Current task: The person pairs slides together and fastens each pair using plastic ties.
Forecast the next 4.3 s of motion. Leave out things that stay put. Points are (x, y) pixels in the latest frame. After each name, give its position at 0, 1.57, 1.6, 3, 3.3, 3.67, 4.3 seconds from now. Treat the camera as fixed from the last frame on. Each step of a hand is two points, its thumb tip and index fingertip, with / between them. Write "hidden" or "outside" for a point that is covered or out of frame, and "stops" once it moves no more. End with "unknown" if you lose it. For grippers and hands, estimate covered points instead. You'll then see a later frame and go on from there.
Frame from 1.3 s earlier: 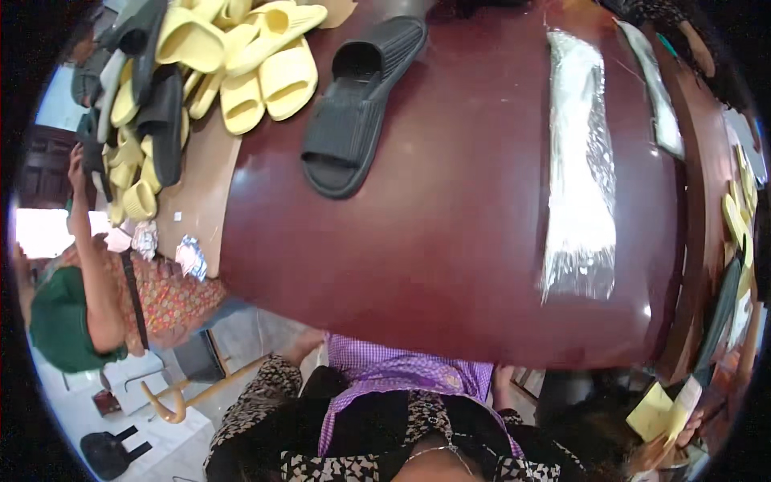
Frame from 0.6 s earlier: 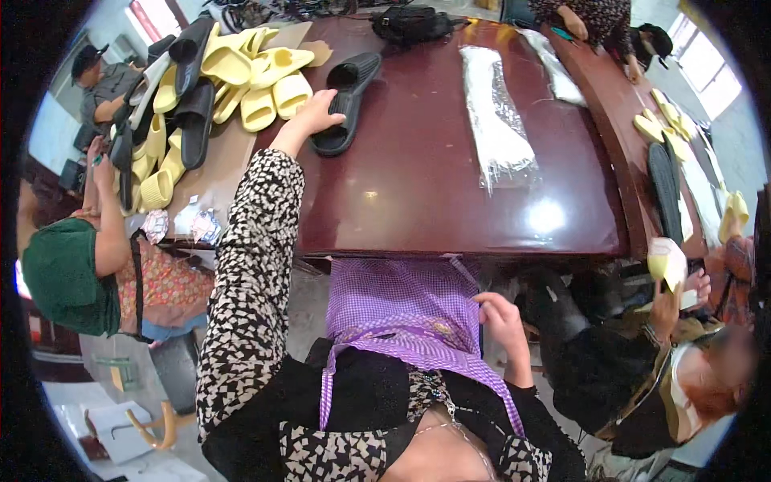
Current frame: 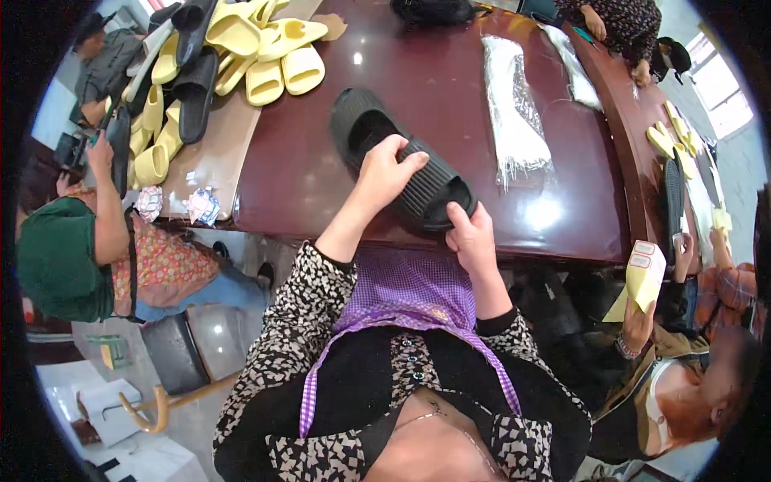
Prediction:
black slide sandal: (419, 183) (456, 194) stops
black slide sandal: (371, 139) (398, 173) stops
clear plastic tie: hidden (425, 148) (428, 152) hidden (475, 188) (443, 230) (405, 200)
left hand: (421, 158)/(405, 152) (433, 193)/(434, 184) (438, 197)/(439, 191) (416, 203)/(418, 207) (442, 229)/(442, 231) (416, 236)/(414, 232) (444, 195)/(440, 194)
right hand: (453, 205)/(449, 197) (461, 186)/(447, 199) (451, 199)/(438, 214) (469, 222)/(467, 204) (459, 222)/(457, 209) (464, 225)/(461, 221) (501, 161)/(500, 153)

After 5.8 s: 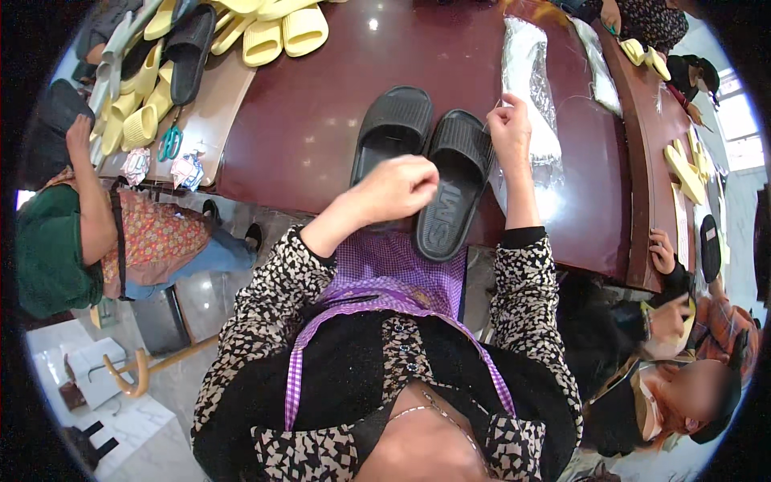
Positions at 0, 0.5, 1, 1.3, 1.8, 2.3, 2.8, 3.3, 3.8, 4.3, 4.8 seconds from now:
black slide sandal: (453, 183) (453, 183) (453, 183) (453, 183) (453, 183) (453, 183) (453, 183) (453, 183) (453, 183) (443, 180) (484, 173)
black slide sandal: (390, 147) (390, 147) (390, 147) (390, 147) (390, 147) (390, 147) (390, 147) (390, 147) (390, 147) (390, 147) (424, 144)
clear plastic tie: (464, 157) (421, 135) (424, 130) (441, 106) (447, 96) (442, 91) (439, 92) (438, 93) (444, 86) (434, 102) (494, 77)
black slide sandal: hidden hidden hidden hidden hidden hidden hidden (98, 110) (98, 110) (290, 82) (293, 81)
black slide sandal: hidden hidden hidden hidden hidden hidden hidden (138, 51) (138, 51) (346, 60) (353, 59)
left hand: (430, 187)/(428, 183) (404, 154)/(405, 148) unknown
right hand: (494, 111)/(499, 101) (447, 81)/(442, 74) (421, 85)/(417, 84) (442, 75)/(441, 71) (456, 85)/(456, 82) (457, 92)/(455, 88) (453, 95)/(452, 92) (452, 99)/(451, 98) (458, 90)/(458, 88) (422, 175)/(435, 175) (458, 140)/(470, 153)

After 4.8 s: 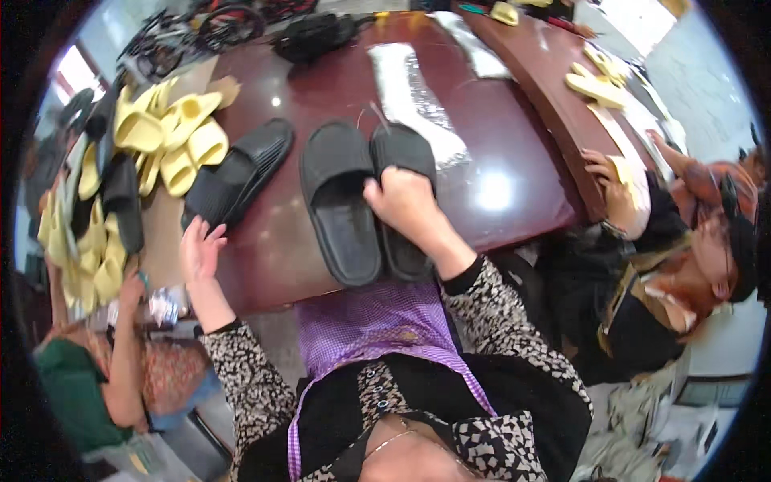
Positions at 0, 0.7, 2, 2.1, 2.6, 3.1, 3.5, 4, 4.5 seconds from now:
black slide sandal: (406, 199) (560, 147) stops
black slide sandal: (341, 201) (612, 141) stops
black slide sandal: (219, 193) (286, 171) (303, 215) stops
black slide sandal: (258, 154) (354, 136) (358, 194) stops
clear plastic tie: hidden hidden hidden hidden hidden (432, 182) (435, 211) (401, 210) (359, 264)
left hand: (197, 219)/(202, 217) (237, 215)/(246, 198) (274, 174)/(271, 159) (284, 188)/(283, 174) (328, 235)/(330, 224) (360, 235)/(360, 224) (424, 207)/(426, 198) (394, 200)/(402, 198) (319, 277)/(335, 278)
right hand: (369, 183)/(386, 188) (435, 138)/(429, 128) (383, 131)/(383, 123) (394, 171)/(394, 163) (428, 189)/(432, 178) (437, 188)/(436, 177) (450, 223)/(446, 212) (439, 154)/(431, 140) (424, 160)/(418, 142)

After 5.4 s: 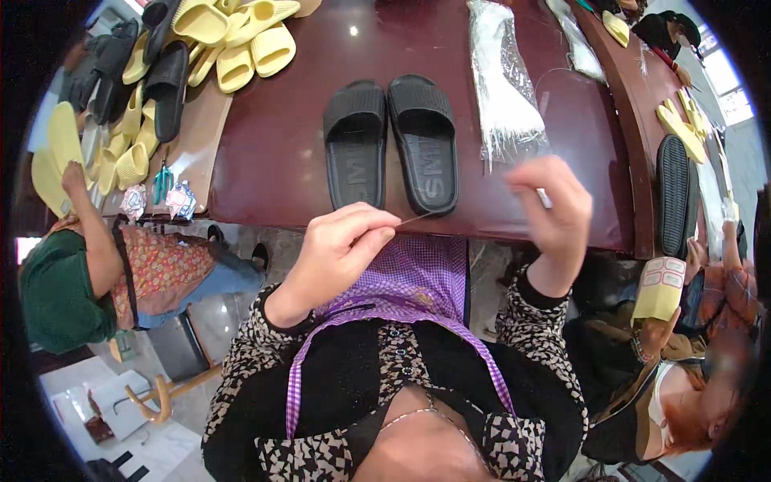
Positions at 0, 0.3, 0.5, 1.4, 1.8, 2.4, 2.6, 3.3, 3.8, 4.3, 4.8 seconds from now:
clear plastic tie: (416, 218) (428, 235) (427, 193) (415, 150) (409, 139) (400, 137) (396, 140) (374, 74) (384, 80) (389, 79) (389, 86)
left hand: (388, 231)/(394, 223) (385, 245)/(385, 236) (380, 226)/(374, 222) (407, 156)/(397, 158) (426, 165)/(419, 163) (373, 145)/(373, 142) (370, 141)/(371, 137) (372, 140)/(375, 129) (379, 80)/(381, 76) (379, 72)/(383, 74) (381, 81)/(384, 83)
right hand: (514, 186)/(512, 181) (473, 184)/(471, 179) (435, 172)/(434, 170) (438, 79)/(449, 82) (434, 72)/(440, 72) (444, 78)/(444, 77) (416, 71)/(416, 68) (373, 69)/(372, 69) (388, 89)/(388, 85) (400, 85)/(398, 82) (396, 90)/(397, 90)

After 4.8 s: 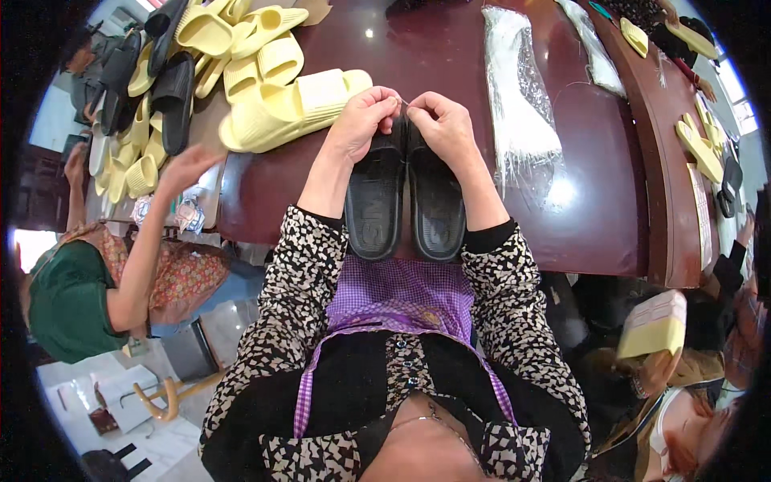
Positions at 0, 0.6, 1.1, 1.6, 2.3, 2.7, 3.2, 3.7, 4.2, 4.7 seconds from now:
black slide sandal: (376, 190) (376, 190) (376, 190) (376, 190) (673, 113) (674, 216) stops
black slide sandal: (436, 190) (436, 190) (436, 190) (433, 184) (703, 157) (696, 218) stops
yellow slide sandal: (272, 118) (272, 118) (272, 118) (277, 116) (306, 120) (363, 149) (300, 182) (369, 166) stops
yellow slide sandal: (325, 95) (325, 95) (325, 95) (329, 96) (361, 86) (431, 128) (477, 176) (433, 164) stops
clear plastic tie: hidden hidden hidden hidden hidden hidden hidden hidden (517, 193) (518, 222)
left hand: (396, 98)/(400, 101) (401, 106)/(404, 107) (400, 106)/(403, 104) (262, 112)/(241, 111) (246, 139)/(258, 127) (293, 155)/(312, 144) (230, 166)/(232, 150) (381, 144)/(386, 122) (484, 197)/(491, 183) (500, 208)/(503, 202)
right hand: (413, 109)/(414, 108) (413, 112)/(414, 110) (413, 108)/(412, 106) (404, 173)/(424, 174) (705, 119)/(708, 123) (481, 129)/(475, 121) (540, 112)/(533, 96) (530, 153)/(535, 148) (530, 207)/(530, 198) (542, 236)/(537, 227)

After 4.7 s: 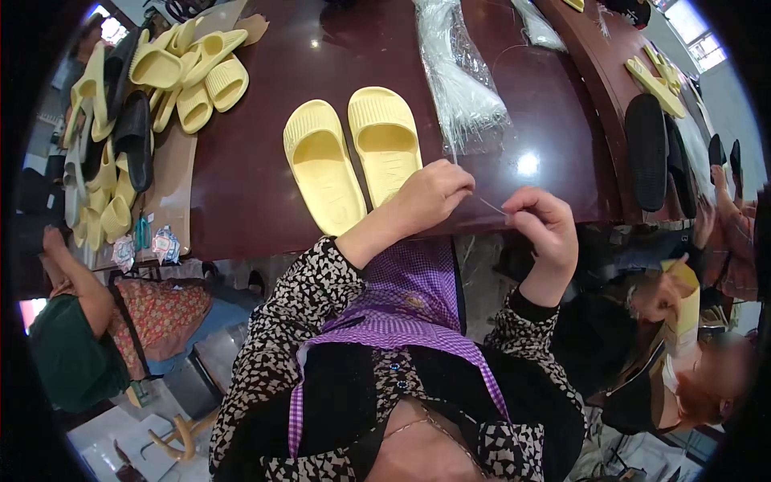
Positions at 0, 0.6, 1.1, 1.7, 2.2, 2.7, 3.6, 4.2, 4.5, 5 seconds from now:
clear plastic tie: (488, 204) (439, 189) (434, 225) (389, 248) (382, 169) (382, 134) (342, 136) (334, 82) (345, 79) (357, 92)
left hand: (467, 192)/(469, 185) (434, 226)/(439, 227) (417, 255)/(422, 255) (346, 263)/(344, 258) (364, 188)/(358, 190) (365, 170)/(361, 171) (351, 170)/(350, 167) (322, 141)/(320, 122) (347, 93)/(349, 86) (342, 102)/(345, 103)
right hand: (516, 215)/(508, 206) (452, 219)/(436, 206) (456, 211)/(447, 204) (438, 200)/(432, 196) (407, 152)/(401, 145) (414, 85)/(422, 87) (315, 102)/(316, 99) (340, 84)/(340, 83) (352, 86)/(349, 82) (372, 98)/(369, 93)

